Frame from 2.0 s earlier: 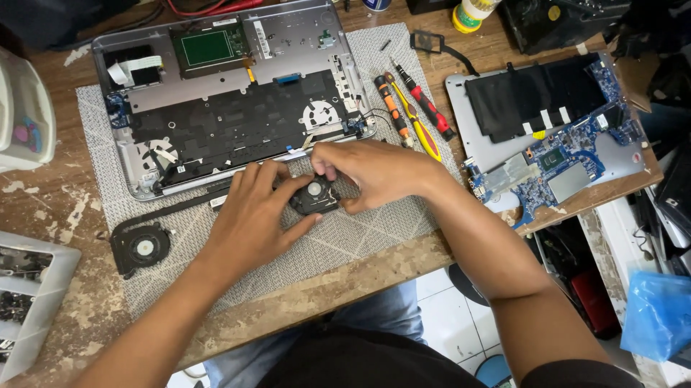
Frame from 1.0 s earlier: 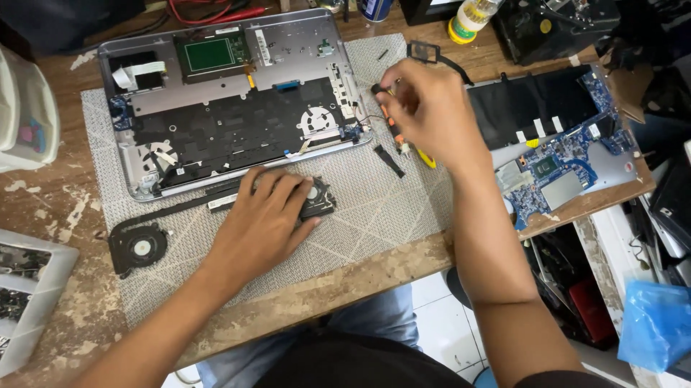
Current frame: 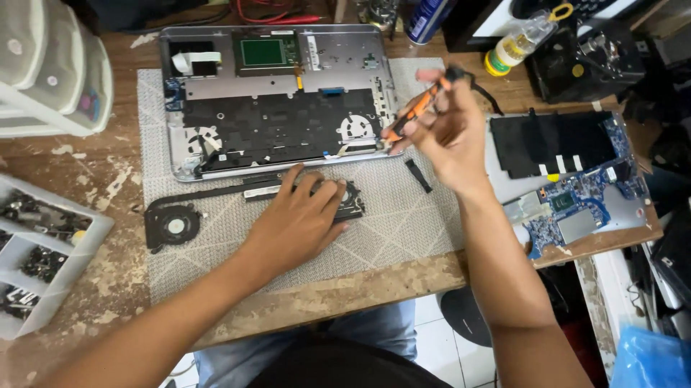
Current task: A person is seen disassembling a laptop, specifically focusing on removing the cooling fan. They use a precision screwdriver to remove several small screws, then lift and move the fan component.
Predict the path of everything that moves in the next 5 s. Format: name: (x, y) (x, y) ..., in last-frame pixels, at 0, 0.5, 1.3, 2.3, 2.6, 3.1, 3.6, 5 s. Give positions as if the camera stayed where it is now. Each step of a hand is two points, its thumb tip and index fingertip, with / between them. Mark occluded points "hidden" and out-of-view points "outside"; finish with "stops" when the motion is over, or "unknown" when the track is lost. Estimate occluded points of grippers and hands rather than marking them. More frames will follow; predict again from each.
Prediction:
orange and black precision screwdriver: (417, 109) (373, 127) (360, 129) (378, 132) (376, 134) (379, 134) (377, 136) (374, 144)
left hand: (347, 226)/(339, 186) (342, 225)/(336, 191) (342, 223)/(335, 188) (311, 174)/(310, 155) (308, 174)/(312, 167) (308, 173)/(312, 170) (316, 179)/(312, 166) (308, 176)/(312, 176)
right hand: (405, 121)/(419, 85) (364, 138)/(373, 126) (353, 140)/(359, 123) (373, 141)/(382, 120) (374, 145)/(380, 124) (376, 144)/(382, 124) (371, 148)/(378, 128) (363, 160)/(373, 139)

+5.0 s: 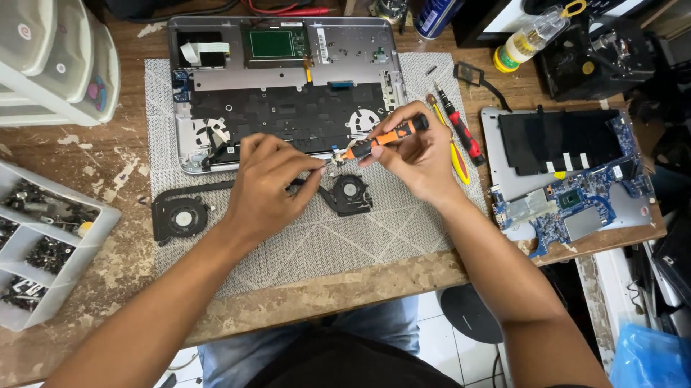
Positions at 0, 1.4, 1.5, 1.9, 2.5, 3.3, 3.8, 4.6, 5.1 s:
orange and black precision screwdriver: (384, 138) (409, 143) (409, 151) (388, 164) stops
left hand: (318, 170)/(322, 169) (340, 203)/(348, 173) (347, 217)/(357, 196) (351, 223)/(354, 218) stops
right hand: (375, 154)/(385, 132) (400, 155)/(410, 126) (404, 165)/(417, 116) (392, 179)/(404, 148) (390, 178)/(405, 145) (393, 177)/(406, 145) (389, 179)/(402, 144) stops

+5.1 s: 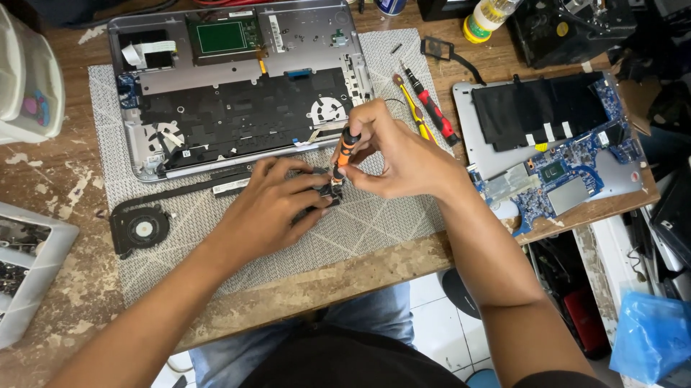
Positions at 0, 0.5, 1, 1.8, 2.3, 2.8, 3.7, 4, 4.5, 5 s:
orange and black precision screwdriver: (344, 154) (341, 161) (346, 167) (341, 181) (347, 174) (344, 177) (341, 109) (315, 94) (298, 82) (312, 76)
left hand: (320, 215)/(322, 211) (317, 215)/(321, 211) (322, 214)/(322, 209) (321, 215)/(321, 211) (323, 215)/(323, 210) (322, 218)/(324, 213) (291, 181)/(283, 166) (268, 159)/(262, 153) (256, 149)/(253, 139) (256, 124)/(252, 120)
right hand: (350, 168)/(352, 132) (346, 171)/(348, 141) (347, 182)/(358, 156) (333, 196)/(345, 176) (339, 188)/(353, 163) (340, 189)/(356, 165) (323, 123)/(374, 78) (298, 109)/(348, 59) (281, 95)/(327, 50) (294, 91)/(341, 46)

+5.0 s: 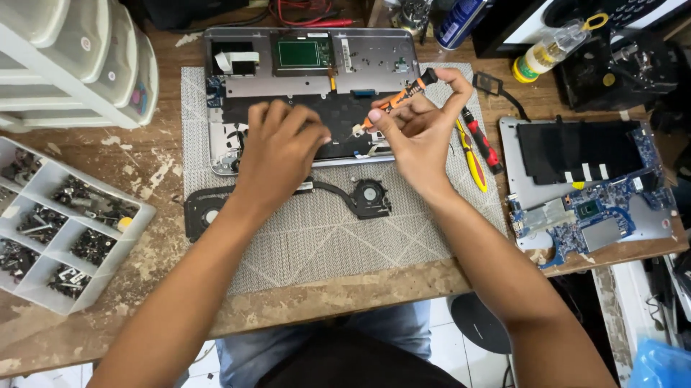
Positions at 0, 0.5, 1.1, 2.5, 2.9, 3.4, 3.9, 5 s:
orange and black precision screwdriver: (395, 101) (400, 105) (404, 107) (149, 189) (151, 187) (150, 187) (146, 189) (141, 197)
left hand: (329, 137)/(325, 133) (323, 124)/(322, 129) (317, 119)/(318, 123) (56, 235)/(49, 226) (59, 246)/(53, 237) (50, 247)/(51, 239) (47, 250)/(49, 242) (8, 209)/(10, 183)
right hand: (374, 112)/(428, 79) (378, 119)/(440, 79) (380, 121)/(445, 83) (149, 197)/(137, 181) (149, 195)/(150, 176) (146, 197)/(145, 176) (140, 199)/(134, 180) (137, 206)/(125, 188)

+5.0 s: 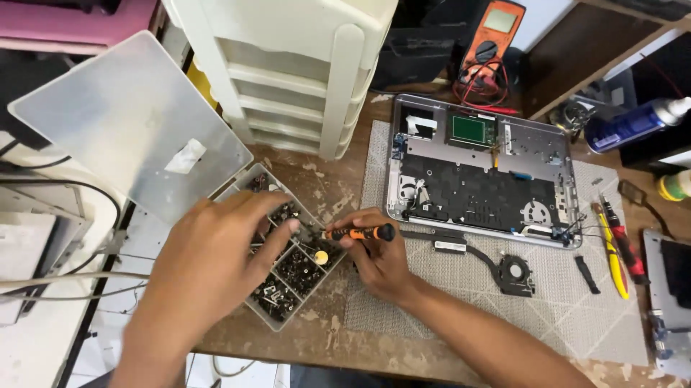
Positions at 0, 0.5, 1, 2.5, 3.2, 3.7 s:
orange and black precision screwdriver: (357, 233) (357, 235) (362, 233) (397, 231) stops
left hand: (293, 225)/(289, 202) (297, 213)/(288, 209) (301, 207)/(302, 197) (304, 232)/(289, 245) (324, 262)/(303, 241) (324, 257)/(311, 241)
right hand: (347, 238)/(352, 224) (344, 237)/(350, 227) (351, 238)/(362, 222) (383, 233)/(398, 225) stops

